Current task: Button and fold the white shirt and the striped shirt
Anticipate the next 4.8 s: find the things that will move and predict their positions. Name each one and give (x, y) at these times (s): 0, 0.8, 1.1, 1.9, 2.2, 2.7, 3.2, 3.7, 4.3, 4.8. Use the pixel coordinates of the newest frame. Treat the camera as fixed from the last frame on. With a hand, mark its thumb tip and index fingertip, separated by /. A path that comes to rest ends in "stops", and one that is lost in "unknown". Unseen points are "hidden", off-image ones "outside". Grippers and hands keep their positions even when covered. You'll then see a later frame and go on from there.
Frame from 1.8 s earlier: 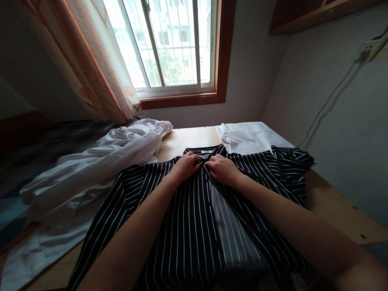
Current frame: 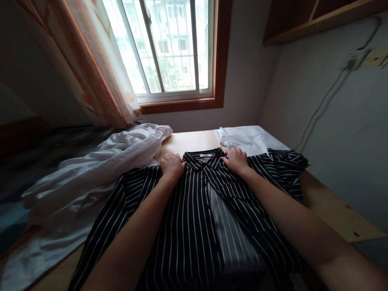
black shirt with white stripes: (204, 217) (201, 197) (202, 202) (204, 206) stops
left hand: (185, 162)/(180, 163) (178, 140)/(177, 140) (181, 151)/(180, 149) (196, 163)/(198, 160) (197, 165)/(201, 162) (197, 168)/(203, 166) (200, 167)/(201, 168) stops
right hand: (222, 157)/(225, 156) (217, 127)/(216, 126) (215, 140)/(214, 139) (207, 165)/(202, 165) (207, 164)/(203, 163) (206, 170)/(204, 162) (209, 169)/(206, 169) (209, 163)/(206, 163) (205, 165)/(203, 165) (205, 165)/(202, 164)

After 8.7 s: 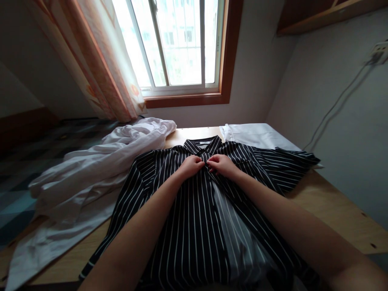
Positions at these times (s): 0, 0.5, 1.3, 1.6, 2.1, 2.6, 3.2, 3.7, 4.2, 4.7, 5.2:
left hand: (203, 163)/(200, 170) (204, 164)/(201, 169) (197, 160)/(200, 156) (204, 161)/(208, 156) (207, 163)/(207, 156) (204, 162)/(206, 158) (200, 163)/(203, 157) (199, 163)/(202, 157) (200, 164)/(204, 158) (199, 162)/(204, 154) (198, 163)/(203, 157)

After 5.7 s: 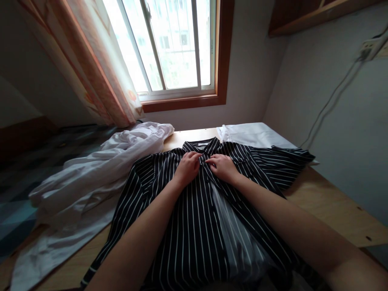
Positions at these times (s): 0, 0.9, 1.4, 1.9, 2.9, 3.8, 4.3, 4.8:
black shirt with white stripes: (204, 207) (208, 209) (208, 209) (206, 210) (206, 201) (205, 192) stops
left hand: (196, 163)/(203, 158) (204, 169)/(203, 160) (204, 169)/(203, 160) (203, 168)/(204, 160) (200, 160)/(200, 153) (199, 154)/(199, 149) (199, 166)/(198, 162) (203, 166)/(204, 165)
right hand: (210, 165)/(205, 163) (247, 146)/(248, 144) (252, 149)/(253, 146) (215, 174)/(209, 169) (210, 165)/(206, 159) (207, 158)/(204, 152) (208, 163)/(206, 159) (209, 164)/(209, 167)

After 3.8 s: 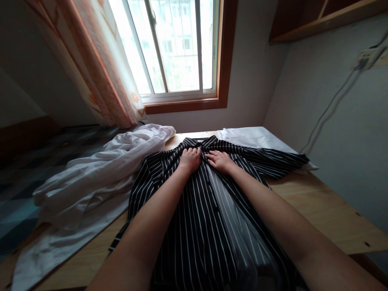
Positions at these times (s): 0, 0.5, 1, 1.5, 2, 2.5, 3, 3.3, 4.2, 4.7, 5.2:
left hand: (200, 157)/(200, 151) (200, 168)/(199, 164) (204, 168)/(204, 167) (204, 172)/(204, 170) (203, 171)/(204, 172) (202, 169)/(203, 170) (205, 169)/(204, 170) (205, 171)/(204, 171) (205, 170)/(202, 166) stops
right hand: (208, 161)/(205, 155) (209, 166)/(206, 161) (210, 166)/(210, 169) (212, 167)/(209, 166) (209, 169)/(205, 167) (209, 170)/(205, 168) (207, 166)/(206, 168) (207, 166)/(206, 168) (207, 170)/(204, 168) stops

